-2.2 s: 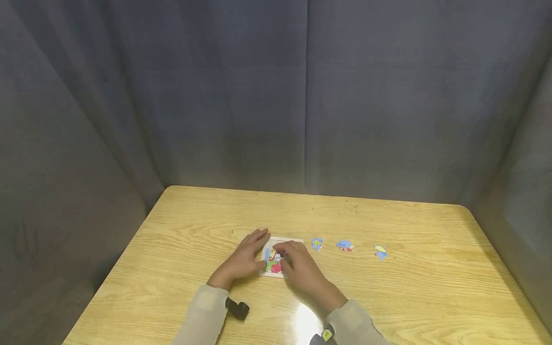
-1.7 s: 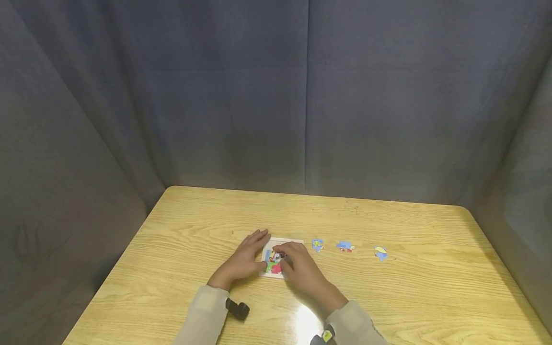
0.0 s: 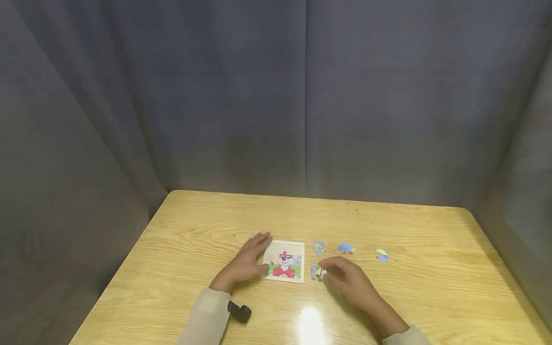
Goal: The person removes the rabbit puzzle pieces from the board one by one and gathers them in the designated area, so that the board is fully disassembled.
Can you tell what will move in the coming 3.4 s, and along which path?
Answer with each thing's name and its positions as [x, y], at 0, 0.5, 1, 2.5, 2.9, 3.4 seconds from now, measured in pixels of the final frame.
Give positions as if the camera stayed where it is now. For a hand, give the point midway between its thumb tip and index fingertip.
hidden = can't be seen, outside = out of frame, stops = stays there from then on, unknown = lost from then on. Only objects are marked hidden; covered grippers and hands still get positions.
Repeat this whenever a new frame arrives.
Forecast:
right hand: [320, 265] [320, 265] [320, 265] [318, 270] [318, 264] [304, 249]

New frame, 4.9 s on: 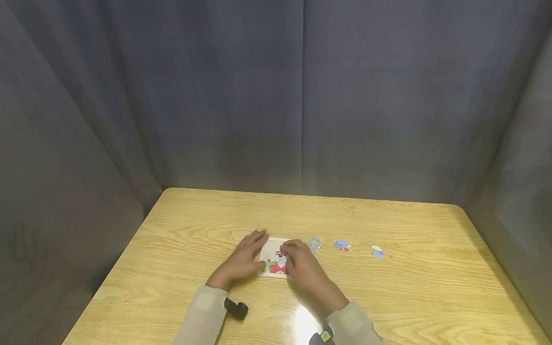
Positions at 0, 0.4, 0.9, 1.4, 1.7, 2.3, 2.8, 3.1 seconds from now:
rabbit face puzzle piece: [281, 256] [281, 256] [282, 255] [282, 255] [282, 256] [281, 255] [299, 258] [319, 261]
right hand: [285, 249] [285, 249] [285, 248] [282, 250] [282, 249] [283, 249] [301, 252] [319, 255]

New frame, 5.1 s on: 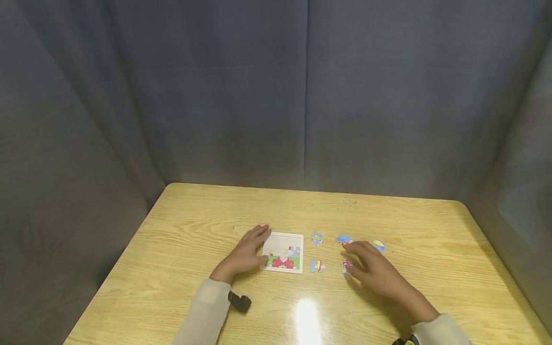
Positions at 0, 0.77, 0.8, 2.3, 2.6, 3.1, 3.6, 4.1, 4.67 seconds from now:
right hand: [342, 253] [297, 237] [296, 237] [296, 247] stops

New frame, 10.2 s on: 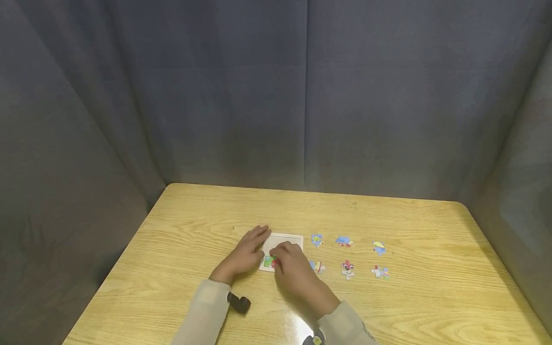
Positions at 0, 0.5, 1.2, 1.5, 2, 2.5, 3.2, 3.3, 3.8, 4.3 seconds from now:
green and red corner puzzle piece: [270, 262] [270, 261] [270, 261] [270, 261] [270, 261] [270, 261] [271, 261] [272, 261] [288, 287] [311, 302]
right hand: [275, 254] [275, 253] [276, 252] [276, 252] [273, 254] [273, 254] [275, 253] [275, 254] [289, 279] [311, 292]

